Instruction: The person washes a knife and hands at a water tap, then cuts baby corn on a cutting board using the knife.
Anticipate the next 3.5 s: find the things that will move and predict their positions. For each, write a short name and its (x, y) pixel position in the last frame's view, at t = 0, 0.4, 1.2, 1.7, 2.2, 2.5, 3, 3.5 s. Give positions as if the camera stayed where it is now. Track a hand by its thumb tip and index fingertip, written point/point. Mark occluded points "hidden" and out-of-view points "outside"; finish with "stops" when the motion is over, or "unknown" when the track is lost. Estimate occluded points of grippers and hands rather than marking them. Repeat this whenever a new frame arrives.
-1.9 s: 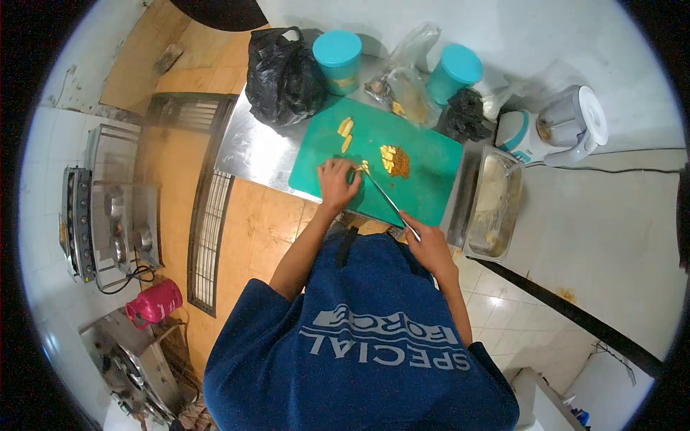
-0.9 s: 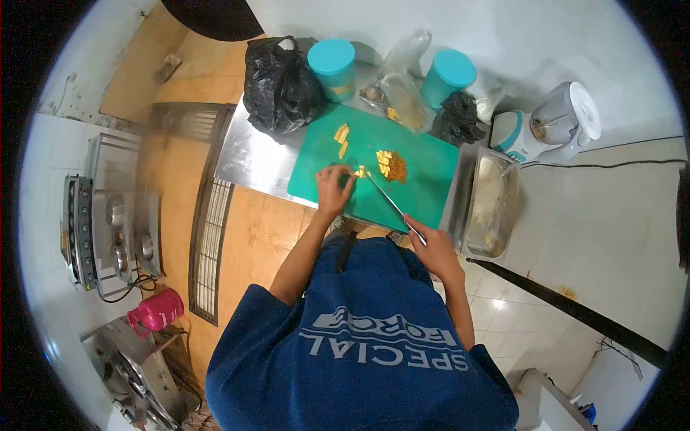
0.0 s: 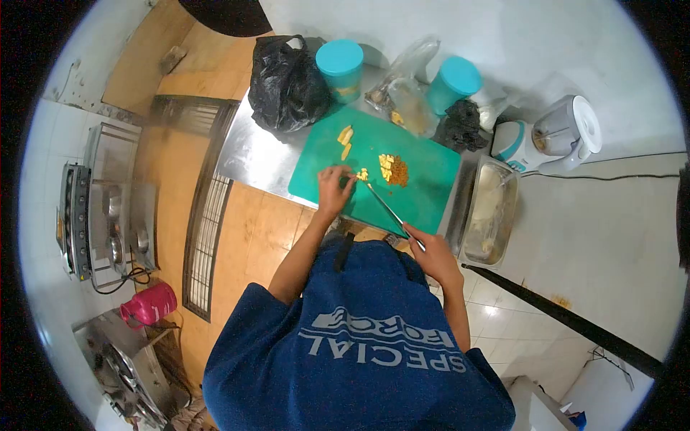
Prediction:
left hand: (354, 179)/(350, 170) (355, 179)/(352, 174) (364, 180)/(360, 171) (366, 180)/(361, 174) (365, 181)/(362, 175) (365, 181)/(360, 173) (364, 185)/(362, 168) (377, 196)/(376, 175)

